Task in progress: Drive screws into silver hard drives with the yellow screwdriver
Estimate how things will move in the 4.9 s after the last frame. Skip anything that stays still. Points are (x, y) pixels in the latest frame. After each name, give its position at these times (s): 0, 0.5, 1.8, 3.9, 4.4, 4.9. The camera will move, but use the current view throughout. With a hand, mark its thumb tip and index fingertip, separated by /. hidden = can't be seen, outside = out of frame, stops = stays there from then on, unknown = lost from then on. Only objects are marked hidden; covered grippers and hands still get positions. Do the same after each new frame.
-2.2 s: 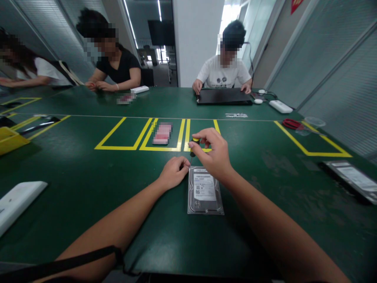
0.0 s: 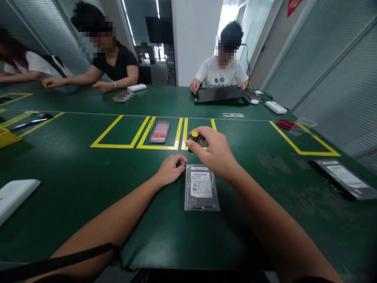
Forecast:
yellow and black screwdriver: (192, 143) (229, 160) (236, 168) (237, 173) stops
left hand: (182, 167)/(186, 165) (182, 166)/(185, 164) (201, 219)/(217, 189) stops
right hand: (189, 141)/(192, 139) (226, 161)/(220, 153) (243, 181)/(230, 175) unknown

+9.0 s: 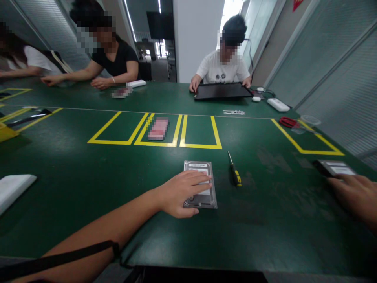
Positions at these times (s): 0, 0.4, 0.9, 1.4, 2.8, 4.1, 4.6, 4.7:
small screw: hidden hidden hidden (214, 163) (211, 170) (201, 178) hidden hidden
left hand: (196, 214)/(214, 186) (196, 214)/(214, 186) (195, 214)/(214, 187) (196, 215)/(214, 187) (198, 212)/(210, 189) (195, 178)/(198, 176) (194, 185)/(199, 184) (194, 187)/(200, 186)
right hand: (337, 192)/(327, 183) (332, 184)/(328, 181) (278, 157)/(278, 157) (215, 163)/(215, 165) (212, 170)/(211, 173) (207, 181)/(200, 179) (229, 171)/(237, 170) (230, 172)/(239, 172)

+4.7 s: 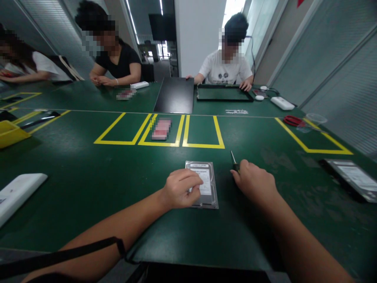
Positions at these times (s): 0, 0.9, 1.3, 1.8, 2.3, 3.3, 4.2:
yellow and black screwdriver: (236, 166) (223, 161) (224, 155) (227, 153) (227, 153) (229, 151) (241, 152)
left hand: (197, 185)/(203, 184) (203, 178)/(207, 177) (207, 168)/(208, 169) (212, 159)/(212, 161) (212, 161)/(211, 163) (211, 165)/(212, 162) (223, 213)/(217, 181)
right hand: (233, 171)/(242, 171) (224, 161)/(224, 163) (229, 157)/(227, 160) (232, 155)/(230, 158) (231, 156)/(230, 158) (234, 155)/(233, 156) (248, 149)/(247, 149)

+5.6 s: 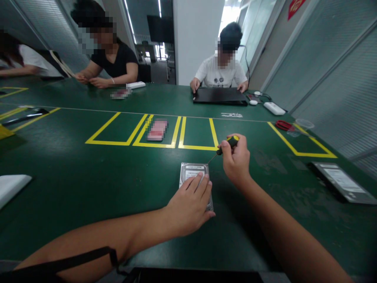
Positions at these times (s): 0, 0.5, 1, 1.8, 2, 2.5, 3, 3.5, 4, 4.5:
yellow and black screwdriver: (224, 147) (224, 147) (222, 147) (216, 146) (217, 147) (218, 146) (216, 145) stops
right hand: (224, 142)/(228, 138) (225, 142)/(228, 138) (222, 142)/(223, 138) (217, 137)/(220, 137) (220, 138)/(222, 139) (224, 138)/(221, 135) (220, 136)/(219, 133) (218, 135)/(218, 136) stops

